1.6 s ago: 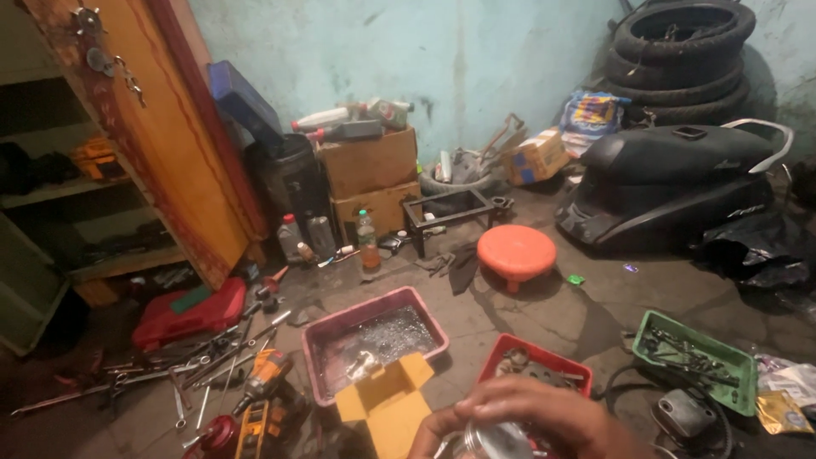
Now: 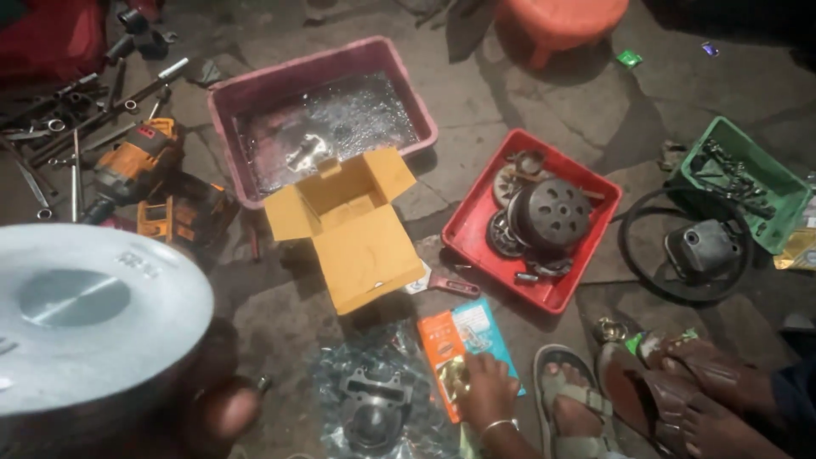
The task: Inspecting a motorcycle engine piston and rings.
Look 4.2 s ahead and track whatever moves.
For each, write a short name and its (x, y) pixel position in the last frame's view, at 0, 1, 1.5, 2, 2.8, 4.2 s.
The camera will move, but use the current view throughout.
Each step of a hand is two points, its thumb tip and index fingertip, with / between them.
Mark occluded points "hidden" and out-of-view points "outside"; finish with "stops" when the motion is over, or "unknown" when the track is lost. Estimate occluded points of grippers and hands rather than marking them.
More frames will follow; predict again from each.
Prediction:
silver engine piston: hidden hidden hidden (201, 281) (376, 251) (469, 212)
right hand: (456, 387)/(464, 356) (460, 384)/(468, 358) (465, 373)/(471, 370) (471, 395)/(465, 377) (497, 315)/(495, 303) (740, 303)/(744, 279)

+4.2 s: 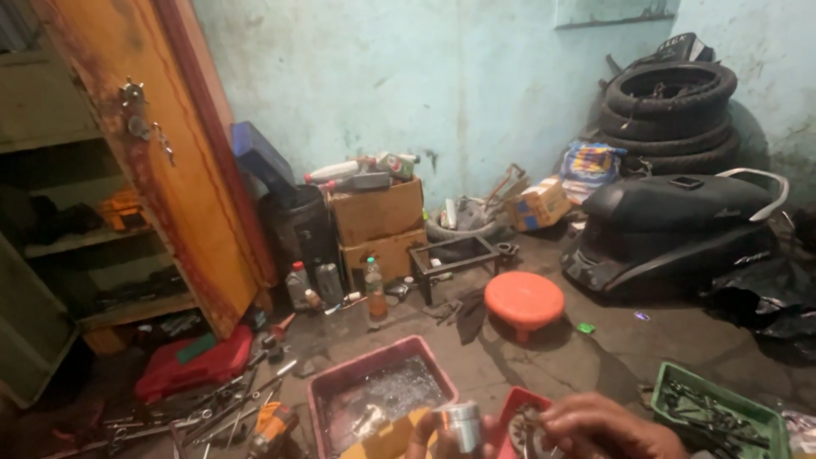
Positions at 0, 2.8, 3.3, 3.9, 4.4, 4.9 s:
silver engine piston: (460, 427) hidden (479, 451) outside (485, 453) outside
thin metal piston ring: (530, 433) outside (503, 447) (495, 451) (489, 451) hidden
right hand: (563, 442)/(556, 428) outside outside outside outside outside

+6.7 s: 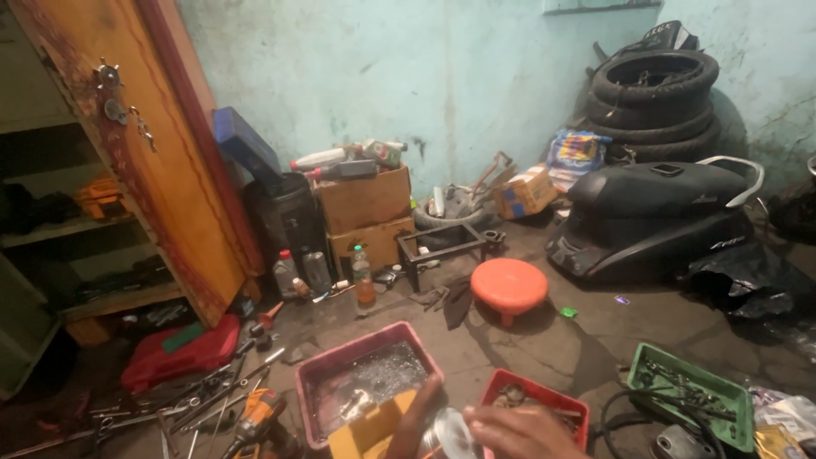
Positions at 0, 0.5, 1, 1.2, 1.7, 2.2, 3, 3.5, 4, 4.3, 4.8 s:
silver engine piston: (449, 437) (473, 446) (460, 433) (464, 432) (461, 428) (460, 431) (466, 435) stops
right hand: (489, 453)/(485, 427) (509, 453)/(481, 402) (499, 456)/(479, 419) (490, 452)/(479, 420) (509, 440)/(499, 425) (504, 451)/(499, 443) (511, 451)/(500, 437) (518, 451)/(504, 439) (517, 452)/(508, 443) (517, 452)/(507, 440) (520, 453)/(512, 447)

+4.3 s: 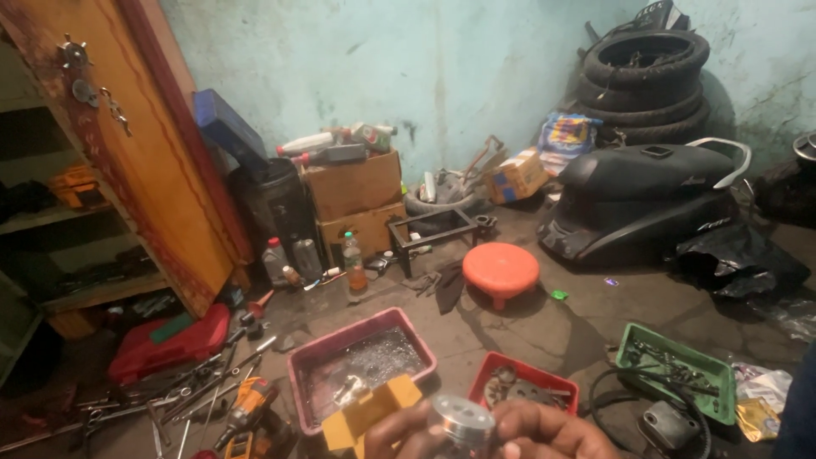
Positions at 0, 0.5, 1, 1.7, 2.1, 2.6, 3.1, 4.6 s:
silver engine piston: (460, 426) (464, 426) (466, 429) (457, 423) (465, 422) (488, 435) (496, 439) (491, 447)
left hand: (454, 434)/(440, 426) (455, 436)/(442, 428) (455, 435)/(441, 426) (473, 439)/(435, 398) (472, 434)/(446, 388) (455, 391)/(479, 400) (482, 442)/(478, 408) (462, 450)/(464, 416)
right hand: (512, 438)/(501, 427) (515, 439)/(507, 433) (522, 444)/(515, 437) (499, 439)/(484, 415) (505, 443)/(492, 417) (518, 444)/(497, 402) (524, 454)/(504, 408) outside/(491, 405)

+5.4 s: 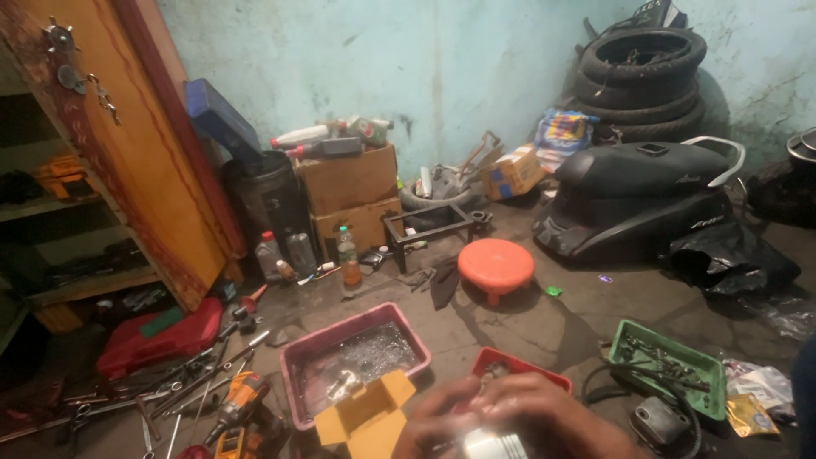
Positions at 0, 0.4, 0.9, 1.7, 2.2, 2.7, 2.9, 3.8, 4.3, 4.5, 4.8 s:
silver engine piston: (492, 446) (489, 449) (488, 449) (467, 427) (379, 385) (369, 396) (381, 400) (402, 443) (399, 420) (418, 426) (433, 435)
left hand: (470, 446)/(467, 423) (473, 440)/(479, 421) (472, 441)/(477, 421) (461, 435)/(458, 387) (361, 388)/(382, 369) (356, 397)/(360, 374) (366, 410)/(360, 379) (390, 429)/(397, 428) (382, 405)/(407, 409) (397, 404)/(419, 413) (419, 407)/(440, 421)
right hand: (525, 452)/(491, 418) (521, 458)/(492, 427) (514, 458)/(487, 422) outside/(462, 401) (488, 430)/(483, 408) outside outside outside/(453, 423) outside/(419, 437) outside/(418, 458) outside

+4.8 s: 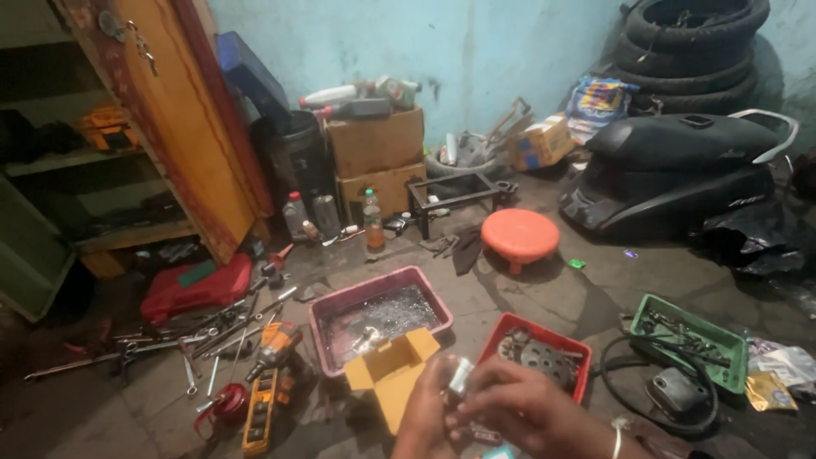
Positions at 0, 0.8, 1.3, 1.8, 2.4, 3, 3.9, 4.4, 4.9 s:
silver engine piston: (458, 380) (443, 369) (449, 367) (473, 361) (469, 369) (471, 372) (465, 372) (463, 386) (461, 397)
thin metal piston ring: hidden hidden hidden (514, 400) (504, 407) (497, 411) (494, 411) (485, 414) (480, 416)
left hand: (444, 356)/(463, 370) (423, 353)/(450, 359) (431, 352)/(439, 343) (481, 384)/(448, 341) (489, 390)/(453, 344) (493, 396)/(448, 350) (484, 392)/(433, 342) unknown
right hand: (474, 430)/(462, 422) (481, 408)/(471, 386) (496, 404)/(490, 383) (565, 385)/(552, 380) (544, 386)/(518, 393) (546, 408)/(546, 398) (527, 424)/(529, 400) unknown

